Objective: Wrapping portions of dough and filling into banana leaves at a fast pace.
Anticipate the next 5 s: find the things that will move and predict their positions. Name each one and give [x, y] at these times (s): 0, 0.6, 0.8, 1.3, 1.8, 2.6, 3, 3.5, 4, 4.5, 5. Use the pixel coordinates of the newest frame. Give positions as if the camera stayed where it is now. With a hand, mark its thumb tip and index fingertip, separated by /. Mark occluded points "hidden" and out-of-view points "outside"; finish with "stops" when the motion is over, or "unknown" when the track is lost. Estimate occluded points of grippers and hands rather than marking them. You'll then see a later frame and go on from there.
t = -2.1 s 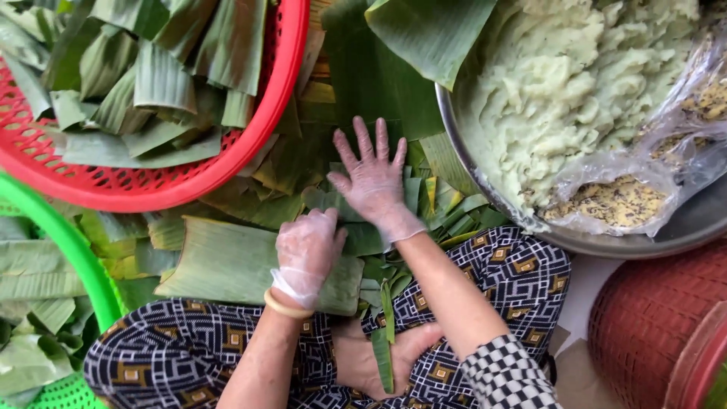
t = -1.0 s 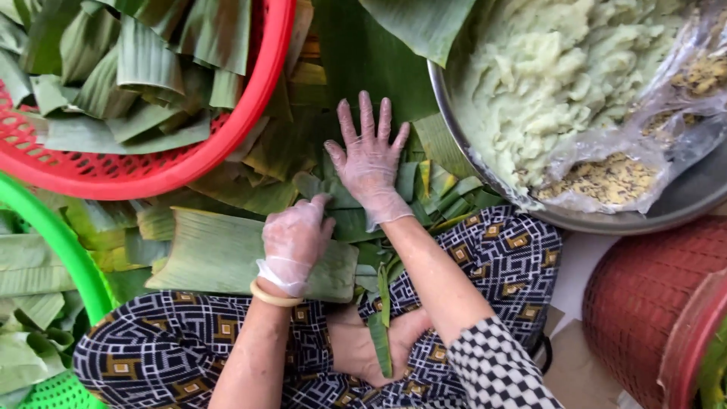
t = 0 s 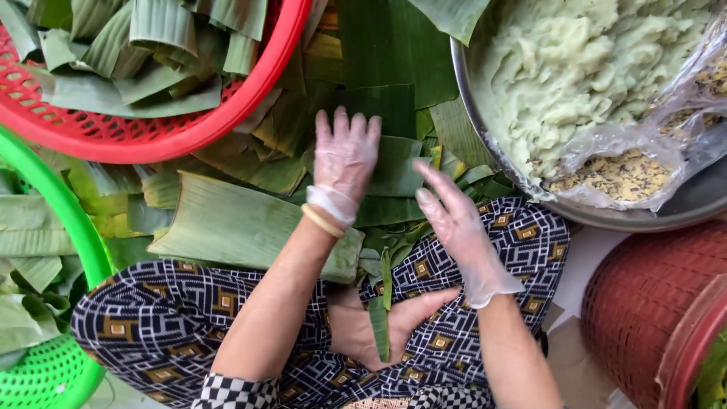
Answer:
folded banana leaf parcel: [377, 167] [384, 169] [381, 166] [44, 263] hidden hidden hidden hidden hidden hidden hidden
pale green dough portion: hidden hidden hidden hidden hidden hidden [500, 197] [381, 144] stops
left hand: [366, 157]/[374, 123] [371, 186]/[365, 163] [338, 191]/[334, 165] [29, 322]/[3, 320] [294, 198]/[292, 160] [341, 158]/[326, 130] [342, 163]/[334, 133] [379, 172]/[378, 138] [378, 166]/[375, 153] [361, 157]/[368, 122] [360, 150]/[369, 131]
right hand: [419, 190]/[415, 160] [416, 196]/[411, 176] [427, 188]/[420, 171] [420, 188]/[414, 172] [442, 193]/[438, 178] [539, 155]/[525, 134] [522, 187]/[521, 159] [388, 153]/[382, 137] [407, 158]/[402, 146] [665, 179]/[673, 158] [606, 187]/[614, 181]

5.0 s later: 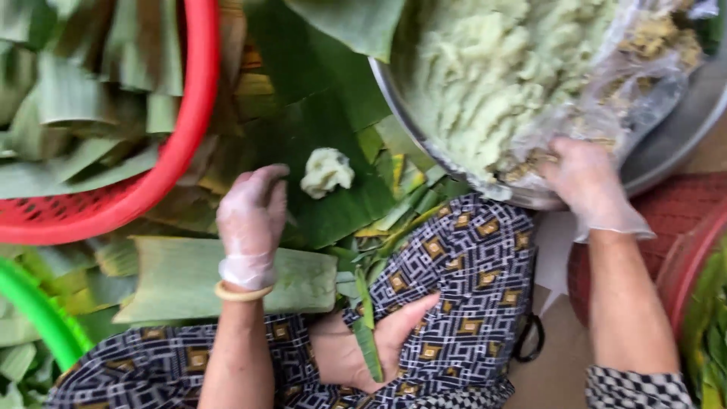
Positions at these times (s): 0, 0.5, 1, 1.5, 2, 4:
pale green dough portion: [326, 172] [326, 172] [319, 179] [316, 175] [319, 175] [289, 195]
pinch of yellow sesame filling: hidden hidden [288, 191] [294, 193] [269, 198] [269, 198]
left hand: [279, 192]/[283, 172] [295, 191]/[292, 181] [307, 187]/[304, 180] [310, 196]/[309, 185] [314, 194]/[313, 189] [255, 237]/[259, 219]
right hand: [545, 168]/[552, 159] [322, 188]/[316, 177] [318, 177]/[315, 168] [328, 183]/[317, 176] [361, 167]/[354, 153] [290, 152]/[301, 105]

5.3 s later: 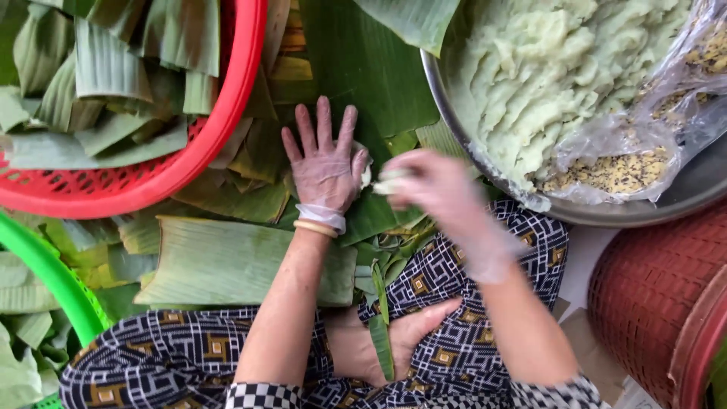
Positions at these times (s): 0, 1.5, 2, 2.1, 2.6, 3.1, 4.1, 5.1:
pale green dough portion: [357, 168] [371, 186] [350, 186] [350, 186] [350, 186] [350, 186] [350, 186] [339, 194]
left hand: [363, 154]/[350, 108] [389, 158]/[373, 113] [379, 175]/[365, 136] [396, 185]/[380, 141] [368, 182]/[361, 145] [304, 202]/[309, 186] [297, 189]/[305, 171] [291, 188]/[291, 167]
right hand: [404, 186]/[399, 166] [536, 168]/[538, 157] [535, 171]/[538, 159] [529, 172]/[530, 159] [512, 213]/[513, 174] [511, 211]/[509, 199] [460, 212]/[457, 175] [328, 180]/[330, 171]

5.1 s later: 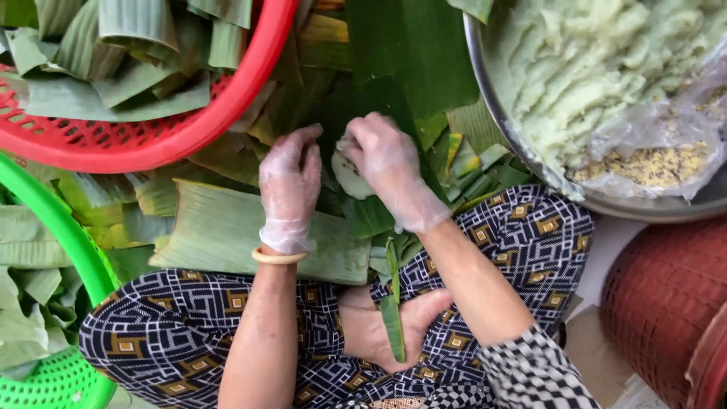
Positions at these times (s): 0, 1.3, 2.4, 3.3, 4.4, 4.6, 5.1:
dark green banana leaf wrapper: [366, 157] [376, 160] [362, 158] [383, 154] [379, 170] [380, 179] [377, 172]
left hand: [314, 151]/[317, 128] [323, 148]/[312, 89] [351, 216]/[363, 196] [402, 154]/[409, 134] [331, 189]/[326, 178] [341, 203]/[330, 198] [333, 185]/[324, 184]
right hand: [351, 148]/[354, 138] [377, 116]/[361, 80] [316, 139]/[319, 88] [414, 164]/[423, 162] [332, 128]/[348, 77] [330, 135]/[343, 89] [325, 132]/[335, 87]

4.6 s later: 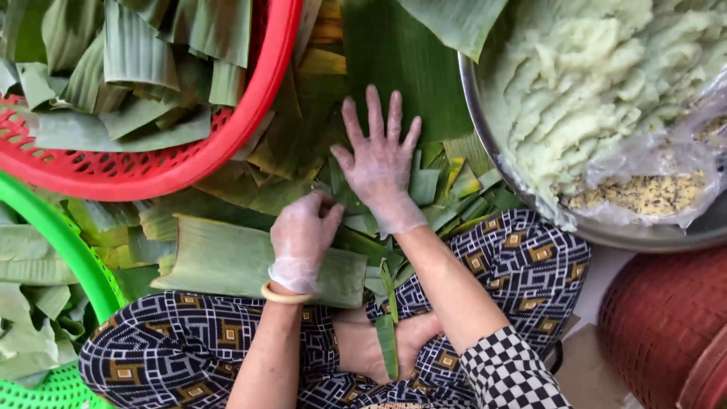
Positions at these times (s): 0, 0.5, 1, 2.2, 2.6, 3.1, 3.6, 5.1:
dark green banana leaf wrapper: [384, 185] [382, 179] [387, 178] [359, 189] [368, 201] [104, 312] hidden hidden
left hand: [342, 211]/[331, 206] [334, 193]/[325, 192] [339, 191]/[331, 189] [328, 159]/[371, 145] [323, 169]/[368, 163] [66, 353]/[52, 321] [355, 333]/[363, 290] [393, 138]/[366, 86]
right hand: [331, 143]/[342, 99] [327, 140]/[335, 97] [335, 150]/[341, 105] [363, 167]/[379, 116] [370, 163]/[374, 124] [435, 202]/[424, 172] [400, 149]/[419, 92] [529, 137]/[517, 114]

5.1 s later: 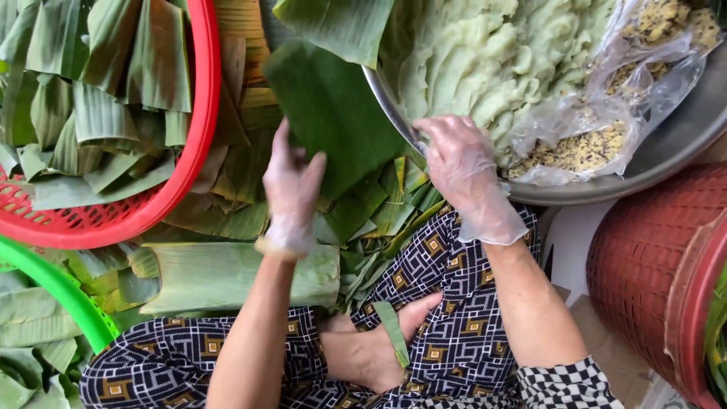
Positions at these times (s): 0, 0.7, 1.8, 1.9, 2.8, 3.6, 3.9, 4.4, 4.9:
large dark green banana leaf: [332, 114] [316, 187] stops
pale green dough portion: hidden [321, 187] [309, 184] [304, 188] [319, 175] [327, 181] stops
left hand: [320, 163]/[286, 124] [284, 230]/[270, 197] [313, 216]/[303, 186] [303, 213]/[297, 194] [316, 201]/[313, 187] [273, 189]/[272, 176] [294, 203]/[295, 185] [298, 209]/[301, 192] [302, 210]/[307, 190]
right hand: [429, 138]/[416, 121] [330, 185]/[318, 163] [338, 188]/[325, 171] [326, 204]/[318, 186] [344, 182]/[334, 153] [582, 172]/[583, 154] [557, 168]/[573, 162] [516, 217]/[540, 148] [424, 179]/[440, 114]

